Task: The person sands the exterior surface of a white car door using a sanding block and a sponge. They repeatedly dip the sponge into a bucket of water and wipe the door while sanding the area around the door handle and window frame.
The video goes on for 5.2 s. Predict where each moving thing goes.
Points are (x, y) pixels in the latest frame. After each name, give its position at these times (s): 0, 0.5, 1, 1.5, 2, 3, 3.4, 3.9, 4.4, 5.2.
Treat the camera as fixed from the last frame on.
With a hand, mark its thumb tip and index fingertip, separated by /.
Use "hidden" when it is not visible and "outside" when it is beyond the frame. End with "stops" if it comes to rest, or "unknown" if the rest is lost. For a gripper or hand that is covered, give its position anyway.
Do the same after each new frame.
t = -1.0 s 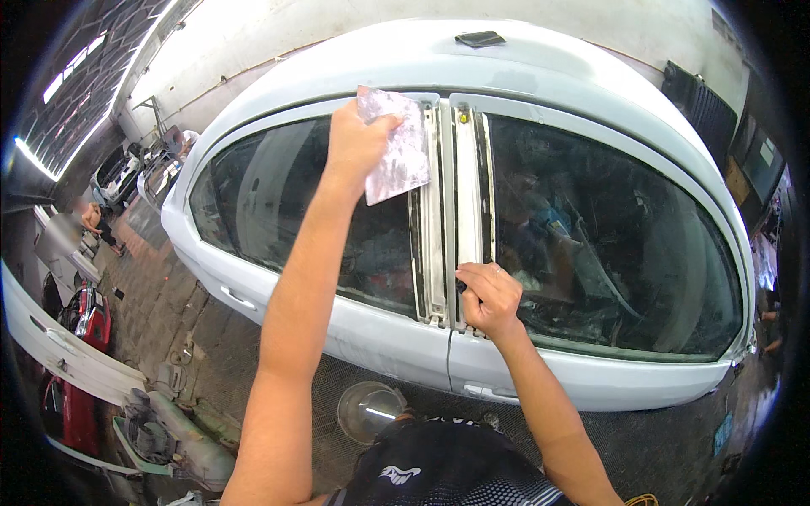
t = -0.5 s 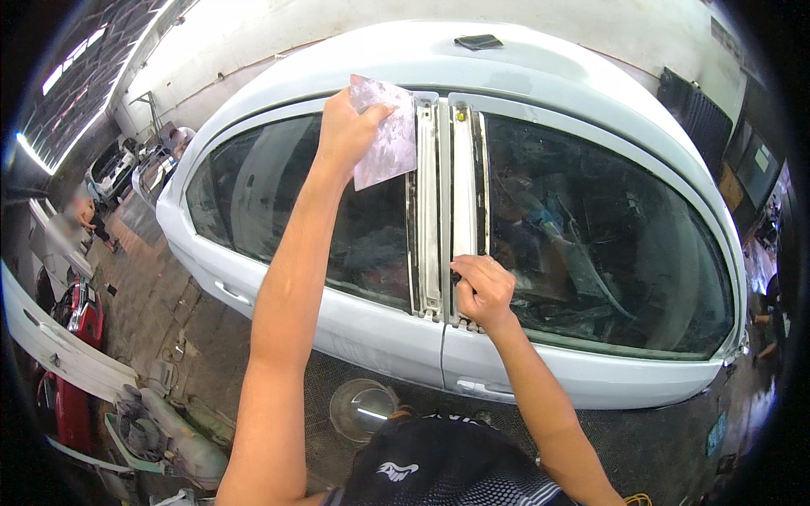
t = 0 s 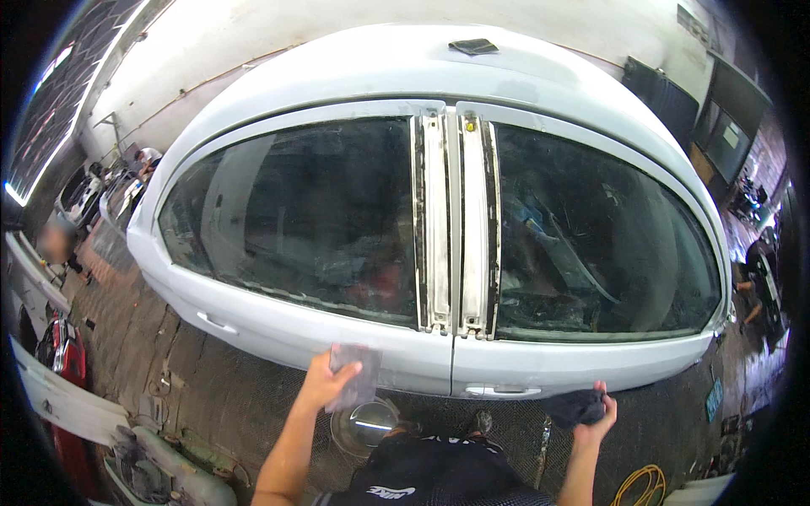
sandpaper sheet: (354, 377) (367, 419) (288, 500) outside (326, 477) (276, 478) (269, 468) (320, 442) (413, 473) hidden
dark sponge: (576, 407) (517, 497) outside (462, 462) (383, 438) (376, 387) (463, 77) (555, 242) (445, 475) (507, 505)
left hand: (358, 365)/(358, 349) (365, 410)/(363, 397) (290, 491)/(283, 484) outside/(283, 499) (319, 469)/(320, 468) (268, 465)/(269, 460) (259, 458)/(256, 453) (321, 435)/(323, 428) (425, 475)/(440, 460) (402, 489)/(409, 486)
right hand: (605, 394)/(598, 383) (537, 491)/(532, 489) (525, 502)/(522, 501) (462, 454)/(460, 454) (375, 445)/(384, 435) (358, 419)/(345, 392) (440, 92)/(455, 70) (524, 242)/(539, 222) (441, 455)/(439, 465) (516, 490)/(509, 491)

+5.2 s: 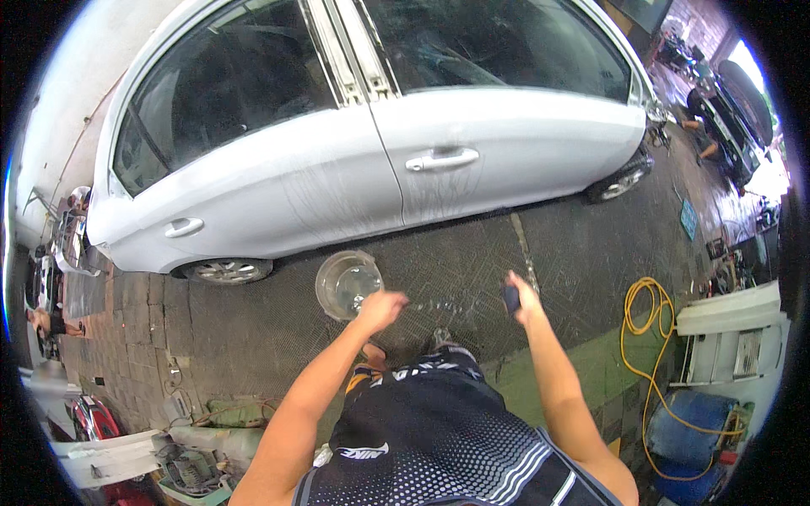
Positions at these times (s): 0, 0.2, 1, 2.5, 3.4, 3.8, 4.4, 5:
sandpaper sheet: hidden hidden (296, 393) hidden (327, 334) (335, 352) (344, 358) (345, 382)
dark sponge: (511, 299) (525, 378) (444, 297) hidden (509, 279) (508, 271) (507, 258) (494, 252)
left hand: (399, 307)/(405, 303) (339, 350)/(344, 344) (291, 386)/(289, 380) (288, 366)/(291, 365) (322, 327)/(323, 326) (337, 346)/(334, 341) (343, 348)/(341, 348) (332, 374)/(330, 369)
right hand: (511, 275)/(506, 283) (523, 364)/(532, 366) (432, 290)/(442, 287) (452, 390)/(465, 393) (493, 269)/(503, 269) (494, 265)/(501, 268) (493, 251)/(505, 253) (482, 244)/(488, 241)

